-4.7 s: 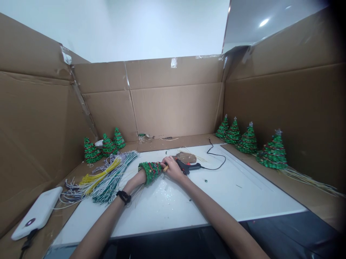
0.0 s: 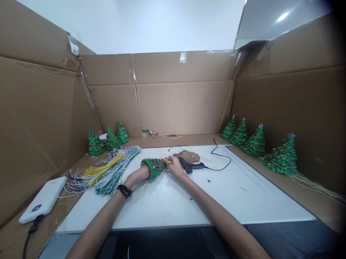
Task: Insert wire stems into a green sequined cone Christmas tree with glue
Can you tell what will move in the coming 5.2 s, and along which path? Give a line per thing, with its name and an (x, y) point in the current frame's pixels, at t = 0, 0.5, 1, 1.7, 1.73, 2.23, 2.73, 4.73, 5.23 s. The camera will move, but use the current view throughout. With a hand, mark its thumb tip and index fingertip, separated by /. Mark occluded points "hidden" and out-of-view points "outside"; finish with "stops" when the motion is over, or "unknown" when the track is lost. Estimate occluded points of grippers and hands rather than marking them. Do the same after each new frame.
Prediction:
right hand: (166, 161)/(165, 163) (166, 160)/(165, 162) (167, 160)/(166, 161) (166, 159)/(166, 162) (167, 159)/(166, 162) (166, 160)/(167, 163) (166, 160)/(166, 163) (189, 159)/(181, 155) (189, 169)/(184, 166)

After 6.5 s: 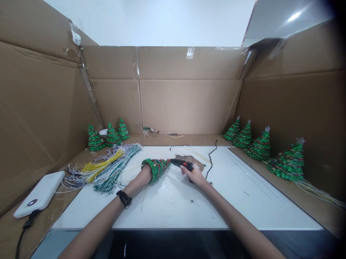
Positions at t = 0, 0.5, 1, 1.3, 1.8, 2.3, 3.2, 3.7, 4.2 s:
black hot glue gun: (183, 165) (183, 165) (183, 165) (182, 165) (183, 165) (183, 165) (193, 160) (192, 168) (194, 167)
right hand: (180, 166)/(184, 173) (180, 166)/(185, 171) (180, 166)/(186, 172) (179, 166)/(185, 172) (179, 166)/(183, 171) (179, 167)/(183, 170) (189, 162)/(193, 163) (200, 174)/(196, 168) (190, 154)/(189, 153)

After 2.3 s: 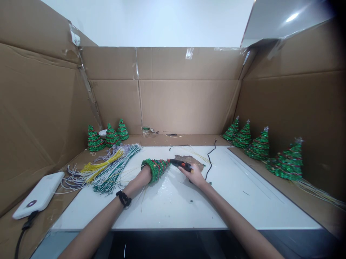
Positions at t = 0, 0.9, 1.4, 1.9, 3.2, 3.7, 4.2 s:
black hot glue gun: (182, 165) (192, 160) (192, 168) stops
right hand: (179, 167)/(183, 170) (189, 162)/(192, 163) (200, 174)/(195, 168) (189, 154)/(188, 153) (166, 157)/(170, 161) stops

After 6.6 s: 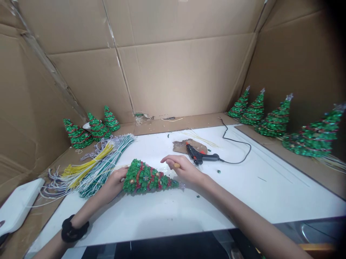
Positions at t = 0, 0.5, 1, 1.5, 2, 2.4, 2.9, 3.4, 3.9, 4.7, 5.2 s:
right hand: (166, 163)/(160, 165) (158, 184)/(152, 174) (155, 187)/(150, 171) (156, 186)/(149, 171) (156, 186)/(148, 171) (155, 184)/(148, 173) (157, 185)/(152, 173) (156, 186)/(153, 175) (156, 187)/(152, 174) (155, 184)/(152, 174) (157, 184)/(152, 173)

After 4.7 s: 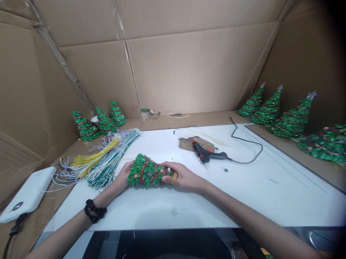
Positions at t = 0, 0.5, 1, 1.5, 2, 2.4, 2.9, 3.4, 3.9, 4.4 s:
right hand: (161, 178)/(158, 168) (163, 179)/(157, 168) (163, 178)/(158, 169) (163, 178)/(157, 168) (163, 176)/(157, 166) (166, 186)/(160, 171) (167, 193)/(154, 164) (165, 198)/(152, 159) (165, 195)/(151, 161) (165, 194)/(151, 162)

